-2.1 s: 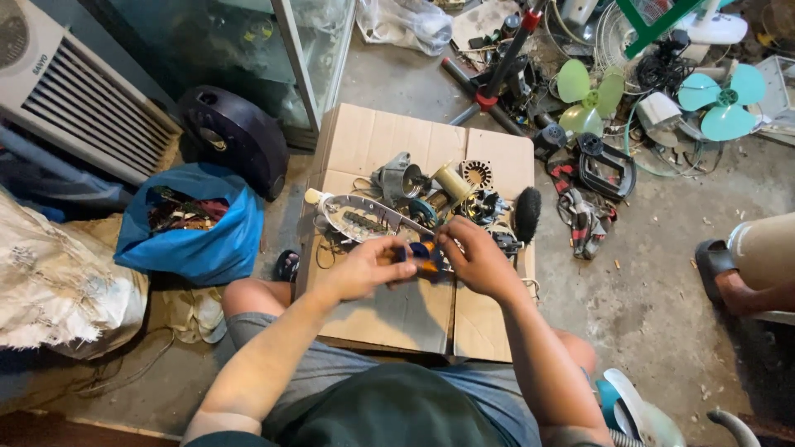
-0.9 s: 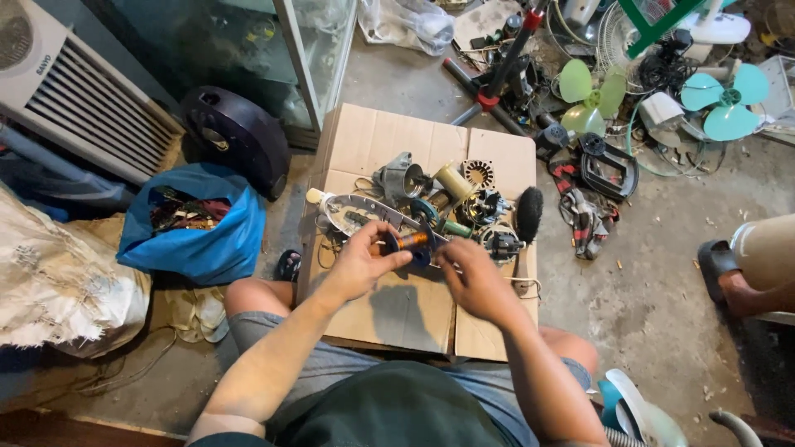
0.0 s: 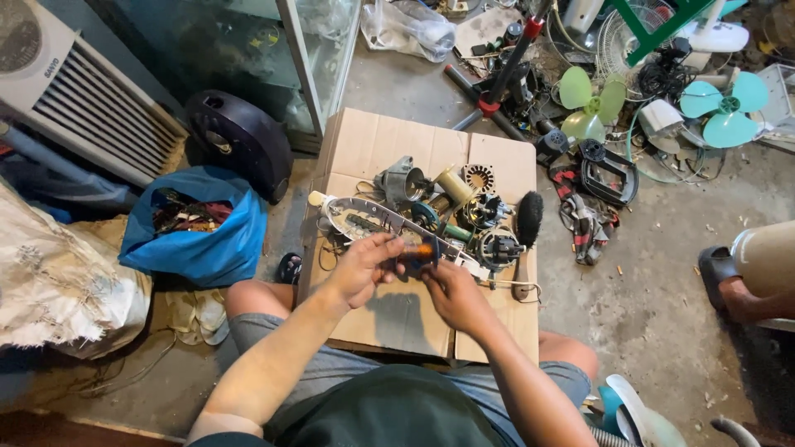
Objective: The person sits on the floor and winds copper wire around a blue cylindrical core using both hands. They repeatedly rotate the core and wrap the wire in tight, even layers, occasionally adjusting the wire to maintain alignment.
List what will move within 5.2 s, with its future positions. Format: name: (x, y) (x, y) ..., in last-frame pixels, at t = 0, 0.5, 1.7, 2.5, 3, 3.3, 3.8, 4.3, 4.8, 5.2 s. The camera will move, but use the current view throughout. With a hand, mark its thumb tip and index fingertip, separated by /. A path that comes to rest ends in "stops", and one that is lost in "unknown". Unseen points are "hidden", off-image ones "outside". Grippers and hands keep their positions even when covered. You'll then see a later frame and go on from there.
blue spool of copper wire: (416, 251) (407, 242) (419, 267) (418, 265) (431, 265) (430, 270) (425, 269) (433, 283) (407, 231) (428, 266)
left hand: (403, 238)/(403, 243) (398, 236)/(394, 237) (403, 256)/(405, 256) (419, 290)/(407, 270) (424, 282)/(424, 237) (432, 300)/(430, 231) (437, 291)/(423, 246) (419, 293)/(424, 261) (408, 255)/(394, 216) (414, 286)/(418, 245)
right hand: (425, 279)/(423, 282) (423, 284)/(424, 286) (441, 266)/(434, 261) (448, 251)/(448, 259) (443, 262)/(434, 270) (445, 261)/(436, 268) (453, 256)/(440, 262) (456, 247)/(447, 256) (440, 273)/(436, 274) (448, 234)/(447, 234)

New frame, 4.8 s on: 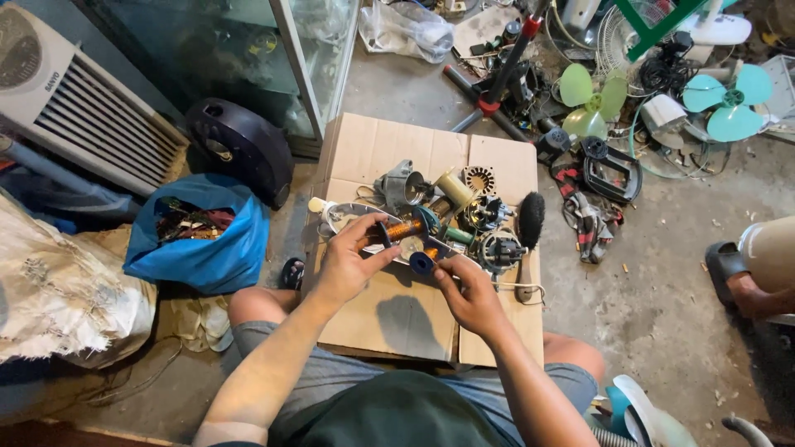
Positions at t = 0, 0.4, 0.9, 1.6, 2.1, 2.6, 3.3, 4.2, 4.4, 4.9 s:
blue spool of copper wire: (402, 230) (424, 265) (423, 264) (424, 268) (426, 272) (428, 265) (419, 265) (414, 275) (406, 262) (410, 242)
left hand: (403, 254)/(389, 215) (410, 286)/(414, 244) (411, 274)/(423, 242) (423, 286)/(428, 267) (424, 292)/(432, 268) (417, 274)/(427, 264) (408, 273)/(411, 255) (405, 286)/(408, 251) (399, 274)/(405, 246) (404, 257)/(398, 222)
right hand: (436, 272)/(432, 273) (444, 233)/(442, 232) (437, 259)/(432, 256) (443, 267)/(433, 238) (460, 261)/(433, 253) (452, 256)/(427, 244) (441, 256)/(438, 248) (443, 262)/(437, 260) (424, 311)/(422, 309) (436, 275)/(434, 276)

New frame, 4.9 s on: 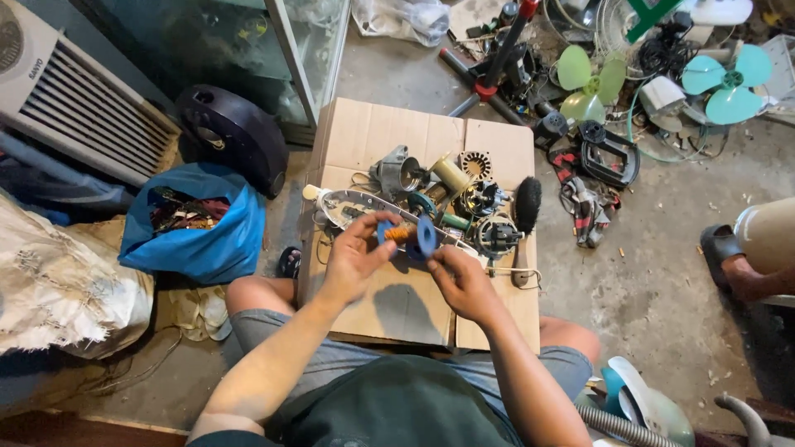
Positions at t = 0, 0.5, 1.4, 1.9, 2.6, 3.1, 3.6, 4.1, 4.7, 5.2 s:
blue spool of copper wire: (405, 233) (420, 276) (392, 215) (406, 247) (389, 225) (412, 257) (423, 281) (417, 276) (375, 203) (423, 288)
left hand: (400, 249)/(393, 214) (403, 283)/(410, 249) (386, 230)/(376, 197) (395, 260)/(393, 221) (386, 241)/(372, 203) (403, 274)/(400, 228) (407, 292)/(413, 257) (404, 287)/(413, 257) (377, 217)/(354, 192) (407, 298)/(416, 265)
right hand: (432, 266)/(430, 267) (438, 249)/(436, 249) (425, 279)/(426, 277) (434, 259)/(435, 261) (421, 274)/(425, 275) (434, 245)/(432, 245) (446, 242)/(444, 244) (438, 269)/(433, 266) (420, 278)/(419, 278) (453, 237)/(452, 237)

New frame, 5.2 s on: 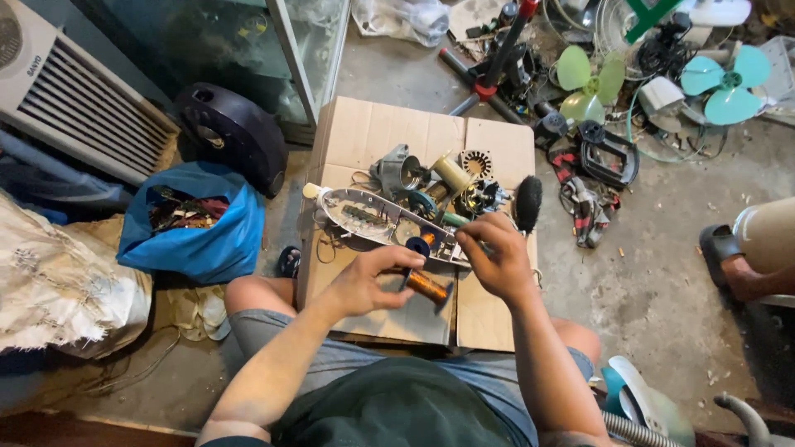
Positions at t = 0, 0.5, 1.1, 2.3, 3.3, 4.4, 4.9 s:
blue spool of copper wire: (426, 286) (412, 254) (414, 251) (411, 240) (402, 229) (426, 272) (401, 216)
left hand: (410, 295)/(419, 263) (399, 268)/(410, 242) (405, 264)/(408, 242) (405, 252)/(407, 228) (396, 240)/(401, 217) (412, 280)/(421, 248) (393, 227)/(384, 197)
right hand: (457, 235)/(455, 235) (450, 267)/(447, 266) (450, 282)/(447, 282) (436, 285)/(443, 291) (439, 257)/(441, 258) (443, 252)/(439, 244) (424, 262)/(422, 258)

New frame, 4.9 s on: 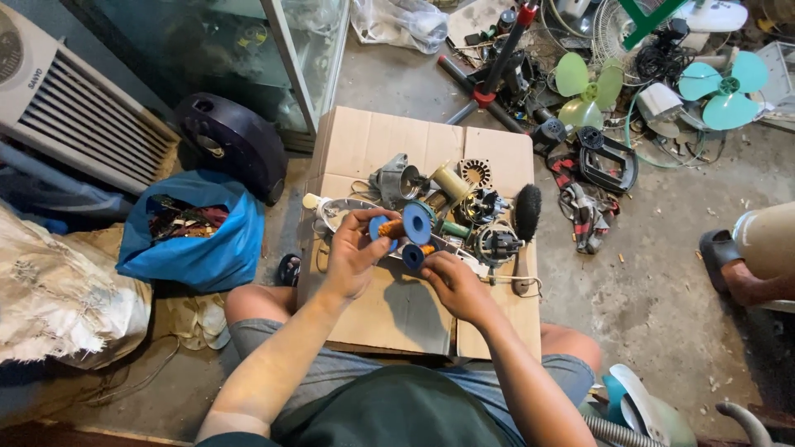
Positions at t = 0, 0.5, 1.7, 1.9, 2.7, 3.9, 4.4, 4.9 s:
blue spool of copper wire: (399, 228) (374, 204) (419, 274) (406, 250) (410, 257) (425, 281) (419, 283) (419, 274)
left hand: (392, 240)/(382, 209) (372, 218)/(354, 199) (407, 285)/(414, 259) (405, 265)/(390, 229) (400, 267)/(408, 250) (413, 291)/(416, 258) (405, 291)/(412, 262) (408, 284)/(411, 250)
right hand: (423, 274)/(420, 270) (439, 276)/(434, 279) (442, 236)/(444, 238) (431, 259)/(434, 261) (424, 289)/(425, 287) (441, 253)/(439, 252) (443, 250)/(443, 253) (436, 251)/(433, 253)

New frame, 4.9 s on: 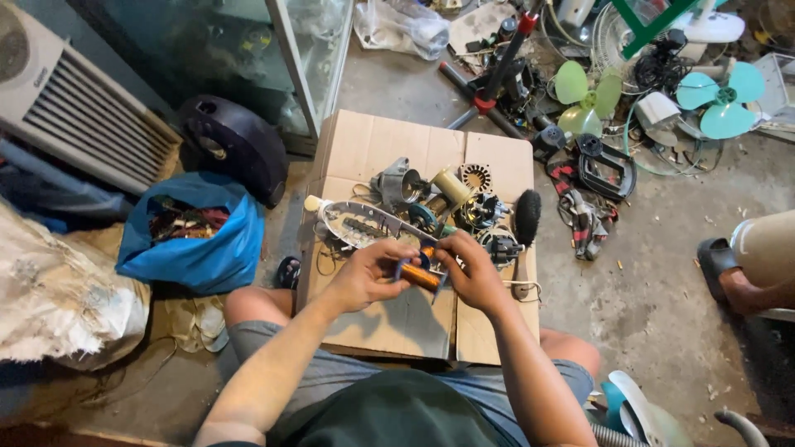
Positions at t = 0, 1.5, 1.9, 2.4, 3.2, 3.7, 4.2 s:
blue spool of copper wire: (420, 276) (406, 256) (390, 217) (405, 254) (415, 266) (415, 246) (414, 241)
left hand: (409, 285)/(412, 252) (399, 266)/(403, 242) (391, 230)/(372, 210) (400, 267)/(393, 232) (405, 277)/(410, 253) (406, 259)/(412, 239) (406, 255)/(408, 231)
right hand: (437, 253)/(434, 255) (433, 261)/(437, 259) (428, 275)/(430, 275) (433, 274)/(432, 277) (442, 272)/(434, 263) (441, 279)/(442, 282) (430, 284)/(434, 286)

